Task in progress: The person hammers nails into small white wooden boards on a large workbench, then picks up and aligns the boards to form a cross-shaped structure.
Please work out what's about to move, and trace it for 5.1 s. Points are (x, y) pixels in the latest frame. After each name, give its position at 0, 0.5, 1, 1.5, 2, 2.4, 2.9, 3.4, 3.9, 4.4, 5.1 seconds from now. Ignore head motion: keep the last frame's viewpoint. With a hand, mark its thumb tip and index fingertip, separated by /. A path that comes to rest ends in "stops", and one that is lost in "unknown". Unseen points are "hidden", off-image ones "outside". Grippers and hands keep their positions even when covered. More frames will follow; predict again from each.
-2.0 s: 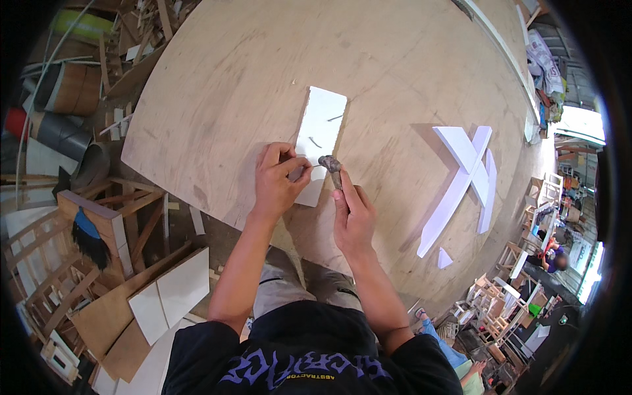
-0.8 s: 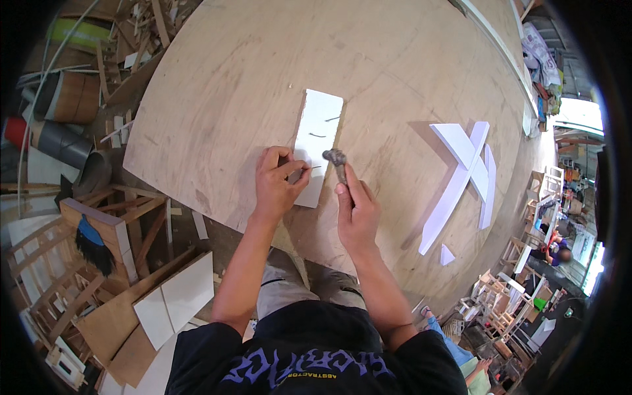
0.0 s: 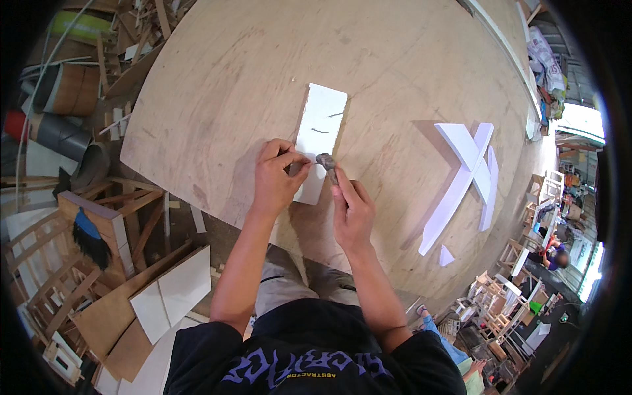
small hammer with wooden handle: (329, 167) (327, 167) (336, 172) (330, 171) (327, 172) (352, 159) (329, 117) (318, 123) (318, 124) (317, 125) (341, 129)
left hand: (307, 168)/(304, 162) (304, 167)/(303, 159) (305, 168)/(305, 161) (307, 168)/(305, 160) (306, 169)/(305, 161) (302, 169)/(301, 162) (308, 136)/(309, 128) (308, 142)/(307, 135) (309, 138)/(305, 131) (309, 139)/(304, 133) (310, 145)/(307, 138)
right hand: (336, 186)/(337, 164) (336, 187)/(337, 164) (341, 192)/(345, 171) (336, 192)/(340, 168) (335, 191)/(337, 169) (342, 179)/(348, 168) (329, 135)/(337, 124) (326, 136)/(333, 125) (326, 138)/(332, 124) (324, 140)/(331, 126) (338, 148)/(344, 132)

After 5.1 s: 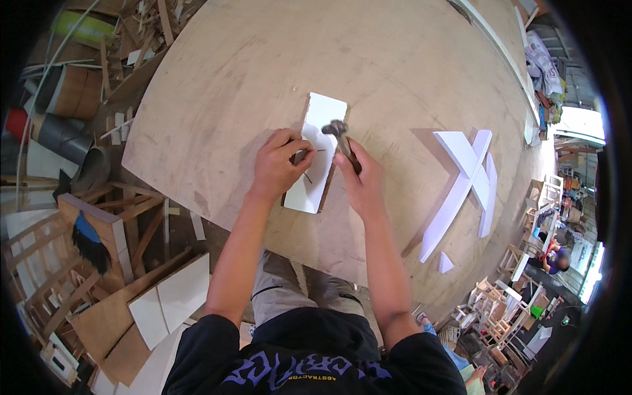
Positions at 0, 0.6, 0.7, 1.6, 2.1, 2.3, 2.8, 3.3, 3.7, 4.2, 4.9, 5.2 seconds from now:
small hammer with wooden handle: (341, 138) (337, 150) (342, 149) (341, 149) (332, 146) (337, 147) (335, 144) (326, 129) stops
right hand: (338, 157)/(343, 141) (341, 171)/(345, 144) (342, 172)/(346, 146) (342, 168)/(348, 145) (335, 165)/(340, 141) (338, 165)/(343, 142) (335, 162)/(342, 139) (322, 149)/(331, 134) stops

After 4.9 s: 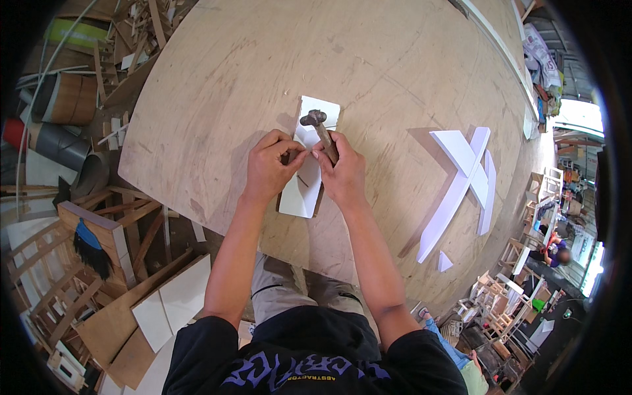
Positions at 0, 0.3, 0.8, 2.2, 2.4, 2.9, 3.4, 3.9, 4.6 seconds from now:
small hammer with wooden handle: (320, 128) (321, 129) (326, 154) (325, 154) (337, 149) (339, 156) (337, 152) (326, 159) (325, 135)
right hand: (316, 153)/(324, 138) (317, 152)/(325, 138) (334, 176)/(336, 151) (333, 176)/(335, 147) (341, 175)/(345, 147) (338, 178)/(342, 152) (339, 172)/(343, 147) (330, 180)/(335, 155) (318, 158)/(325, 144)

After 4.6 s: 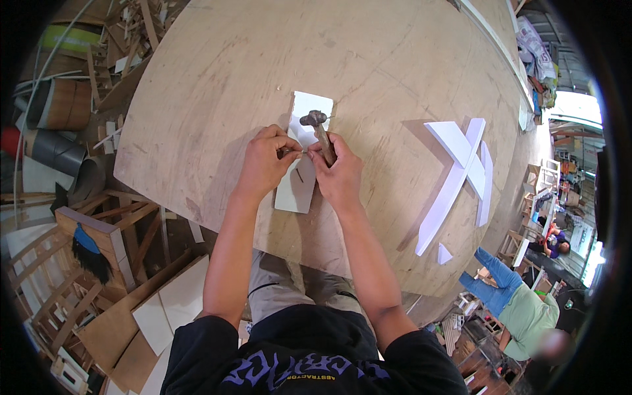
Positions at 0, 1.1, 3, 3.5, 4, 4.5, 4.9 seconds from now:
small hammer with wooden handle: (319, 129) (316, 134) (328, 170) (323, 168) (340, 202) (366, 219) (402, 226)
thin bent metal nail: (305, 151) (305, 159) (305, 168) (304, 164) (318, 198) (332, 236) hidden
left hand: (297, 155)/(296, 147) (296, 164)/(296, 156) (297, 171)/(298, 163) (297, 169)/(297, 160) (290, 179)/(291, 174) (327, 235)/(324, 224) (372, 246)/(369, 236)
right hand: (312, 153)/(319, 139) (313, 161)/(318, 143) (329, 190)/(335, 164) (325, 188)/(330, 163) (328, 222)/(335, 211) (344, 239)/(353, 224) (389, 245)/(393, 235)

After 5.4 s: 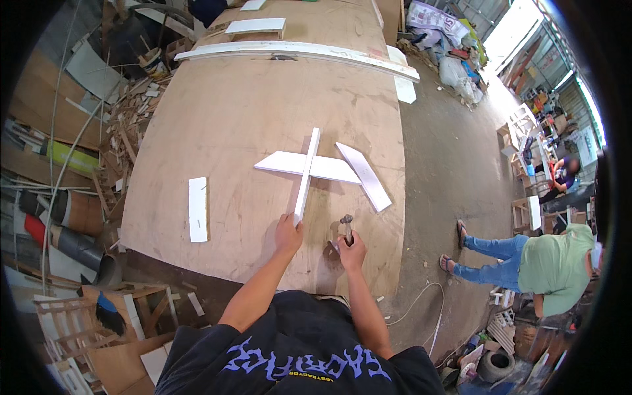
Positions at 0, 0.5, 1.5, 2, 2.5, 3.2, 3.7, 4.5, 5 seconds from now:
small hammer with wooden handle: (348, 226) (320, 214) (203, 185) (194, 188) (221, 187) (212, 191) (192, 202) (172, 218) (177, 203)
long white wooden beam with attached wing: (307, 174) (259, 204) (173, 190) (158, 178) (193, 191) (182, 191) (152, 195) (133, 216) (140, 203)
white angled wooden wing piece: (282, 163) (236, 191) (158, 194) (136, 203) (158, 198) (169, 195) (143, 217) (126, 243) (110, 243)
left hand: (300, 224)/(294, 215) (259, 259)/(254, 250) (199, 258)/(208, 248) (141, 241)/(153, 208) (185, 221)/(188, 218) (178, 198)/(178, 201) (149, 218)/(158, 213) (140, 245)/(139, 235) (118, 261)/(117, 230)
right hand: (341, 238)/(346, 238) (320, 227)/(325, 220) (180, 211)/(197, 193) (178, 208)/(187, 198) (206, 207)/(215, 197) (200, 211)/(209, 198) (178, 222)/(183, 207) (163, 238)/(165, 224) (167, 228)/(169, 213)

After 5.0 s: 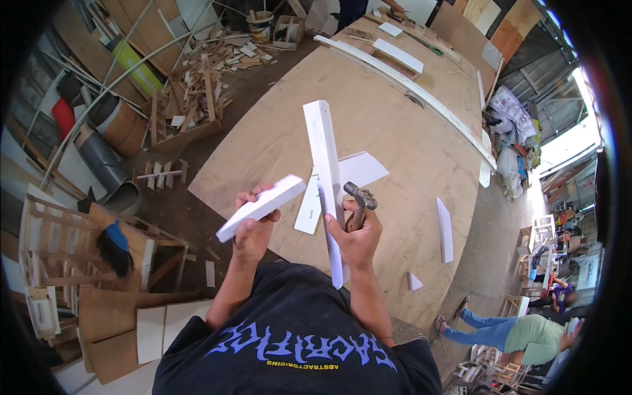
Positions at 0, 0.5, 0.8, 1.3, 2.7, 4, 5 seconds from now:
small hammer with wooden handle: (360, 201) (360, 203) (356, 205) (340, 216) (362, 219) (369, 207) (328, 227)
long white wooden beam with attached wing: (329, 183) (329, 181) (323, 184) (305, 183) (330, 167) (338, 177) (298, 205)
white angled wooden wing piece: (263, 206) (274, 201) (267, 198) (260, 206) (286, 190) (290, 194) (257, 204)
left hand: (252, 230)/(250, 188) (265, 227)/(247, 169) (257, 216)/(250, 182) (245, 223)/(249, 198) (265, 207)/(272, 183) (284, 207)/(277, 193) (283, 210)/(277, 201)
right hand: (329, 217)/(343, 204) (331, 218)/(345, 204) (328, 219)/(340, 207) (317, 228)/(330, 216) (337, 216)/(352, 214) (332, 212)/(345, 201) (311, 244)/(315, 230)

